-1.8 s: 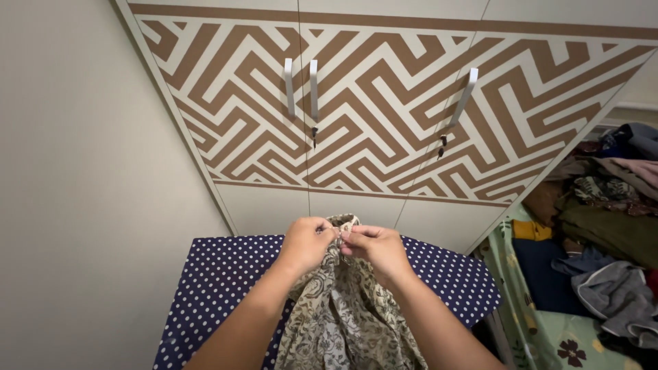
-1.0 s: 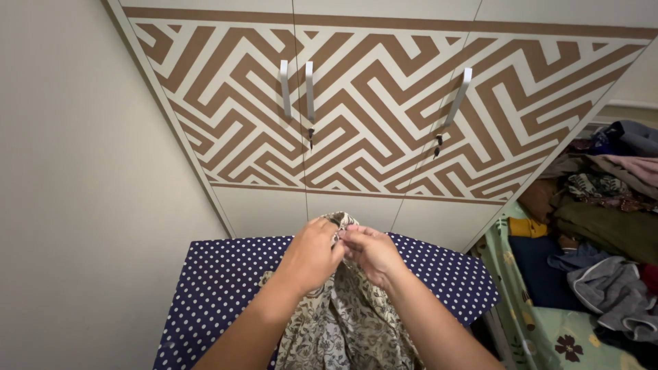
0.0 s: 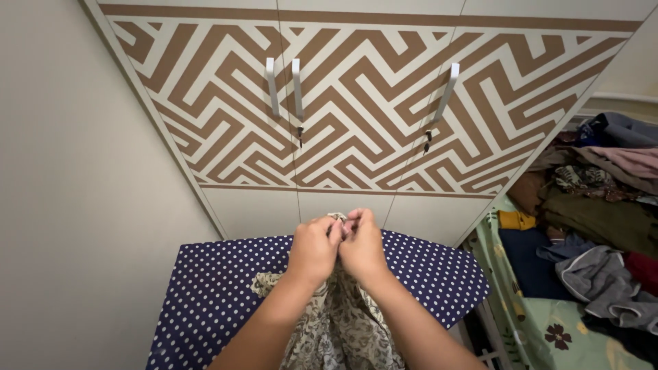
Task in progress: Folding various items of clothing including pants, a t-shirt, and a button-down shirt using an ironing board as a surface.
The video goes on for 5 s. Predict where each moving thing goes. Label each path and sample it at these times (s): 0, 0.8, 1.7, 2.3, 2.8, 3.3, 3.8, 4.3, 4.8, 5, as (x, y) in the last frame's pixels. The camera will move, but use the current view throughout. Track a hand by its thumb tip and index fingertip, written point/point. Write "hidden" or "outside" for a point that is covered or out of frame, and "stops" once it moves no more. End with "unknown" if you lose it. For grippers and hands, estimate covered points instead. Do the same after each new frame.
cream floral-patterned button-down shirt: (337, 319) (347, 324) (327, 290) (349, 259) (341, 254) (318, 254) (308, 290) (302, 295) (303, 301) (302, 300)
left hand: (340, 224)/(339, 227) (355, 251)/(353, 249) (278, 172)/(283, 184) (256, 156)/(256, 161) (192, 160)/(195, 151) (169, 170)/(172, 177) (292, 285)/(295, 273) (305, 299)/(300, 296) (321, 296)/(315, 289) (323, 293)/(319, 293)
right hand: (343, 228)/(350, 217) (349, 240)/(359, 252) (377, 269)/(372, 257) (435, 184)/(440, 185) (513, 145)/(517, 129) (422, 155)/(418, 142) (333, 285)/(332, 272) (330, 290)/(333, 285) (334, 310)/(335, 295) (333, 307)/(333, 297)

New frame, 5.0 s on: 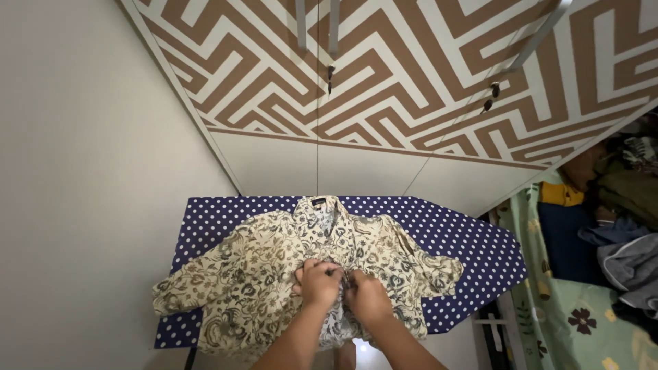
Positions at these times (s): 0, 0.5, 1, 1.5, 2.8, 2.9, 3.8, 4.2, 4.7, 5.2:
left hand: (342, 273)/(338, 271) (326, 282)/(326, 275) (321, 284)/(322, 285) (326, 276)/(324, 277) (325, 280)/(323, 280) (325, 281)/(322, 281) (321, 281)/(321, 283) (322, 285)/(320, 287) (321, 282)/(318, 282) (329, 280)/(323, 284)
right hand: (352, 291)/(353, 280) (348, 291)/(348, 277) (340, 283)/(340, 278) (334, 283)/(333, 280) (338, 283)/(333, 280) (338, 284)/(332, 282) (327, 295)/(331, 289) (330, 289)/(331, 286) stops

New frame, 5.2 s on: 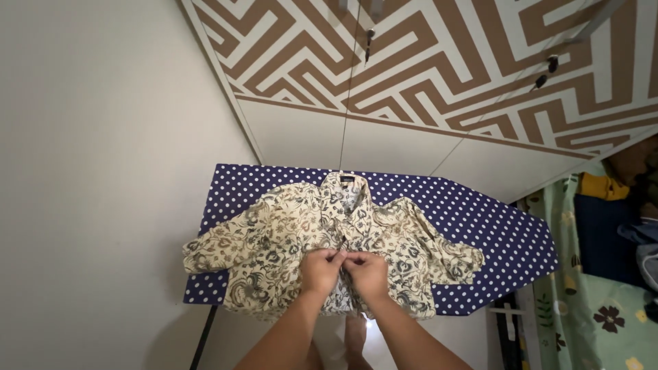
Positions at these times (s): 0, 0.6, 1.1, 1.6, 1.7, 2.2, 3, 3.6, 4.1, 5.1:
cream floral-patterned button-down shirt: (334, 250) (330, 249) (329, 249) (328, 262) (324, 257) (317, 243) stops
left hand: (344, 252)/(338, 255) (334, 250)/(333, 254) (327, 247)/(322, 245) (276, 218)/(271, 206) (261, 205)/(257, 202) (312, 243)/(314, 238) (328, 230)/(322, 232) (327, 223)/(324, 225) (327, 222)/(328, 223) (324, 241)/(324, 240)
right hand: (345, 259)/(346, 255) (339, 263)/(339, 256) (347, 258)/(346, 257) (385, 234)/(387, 219) (390, 213)/(395, 201) (331, 252)/(336, 243) (334, 238)/(338, 239) (337, 232)/(335, 231) (334, 229)/(333, 226) (341, 231)/(344, 229)

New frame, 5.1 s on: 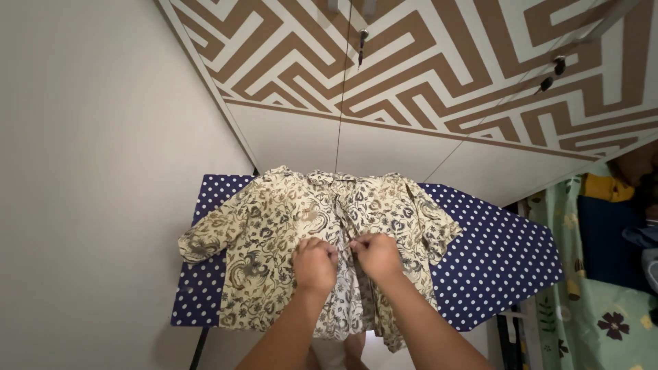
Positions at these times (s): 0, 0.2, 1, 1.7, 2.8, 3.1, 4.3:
left hand: (335, 253)/(334, 253) (334, 251)/(333, 253) (335, 249)/(334, 250) (337, 245)/(335, 254) (331, 301)/(333, 299) (334, 299)/(334, 299) (333, 301)/(334, 293)
right hand: (352, 244)/(355, 242) (343, 247)/(343, 247) (346, 252)/(342, 250) (340, 256)/(343, 252) (345, 289)/(346, 270) (346, 286)/(347, 282) (358, 289)/(360, 286)

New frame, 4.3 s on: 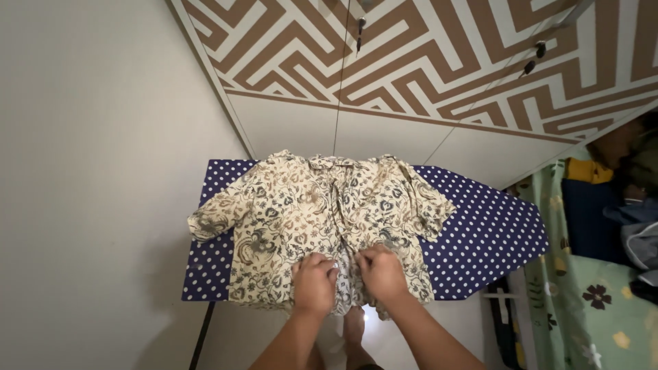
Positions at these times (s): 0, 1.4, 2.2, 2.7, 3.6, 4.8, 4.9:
left hand: (336, 271)/(336, 264) (335, 268)/(333, 268) (336, 264)/(334, 268) (329, 274)/(325, 278) (263, 229)/(251, 233) (336, 232)/(326, 234) (337, 232)/(326, 233)
right hand: (359, 258)/(361, 256) (346, 270)/(341, 270) (342, 270)/(343, 268) (343, 279)/(338, 276) (398, 217)/(410, 217) (339, 245)/(343, 242) (339, 246)/(342, 243)

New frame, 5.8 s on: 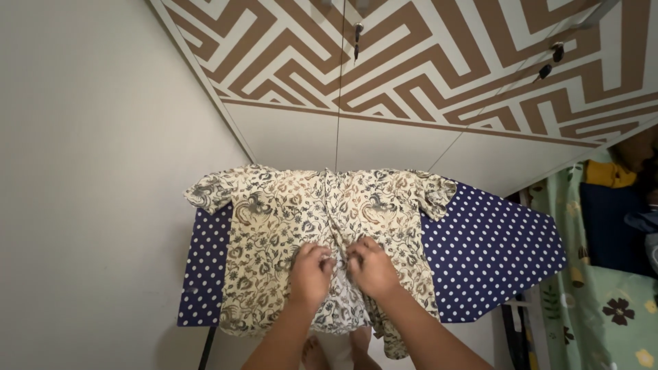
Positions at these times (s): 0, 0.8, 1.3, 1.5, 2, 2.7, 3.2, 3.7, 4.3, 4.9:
left hand: (331, 261)/(330, 255) (328, 255)/(328, 256) (323, 250)/(324, 260) (328, 250)/(325, 256) (326, 252)/(324, 259) (326, 261)/(327, 260) (324, 256)/(324, 263) (327, 254)/(323, 263) (324, 273)/(319, 268) (324, 292)/(315, 293)
right hand: (354, 255)/(346, 252) (339, 256)/(337, 253) (332, 259)/(333, 258) (334, 261)/(334, 258) (333, 262)/(335, 257) (335, 265)/(334, 260) (334, 266)/(334, 261) (333, 264)/(334, 260) (343, 281)/(342, 261) (343, 290)/(346, 290)

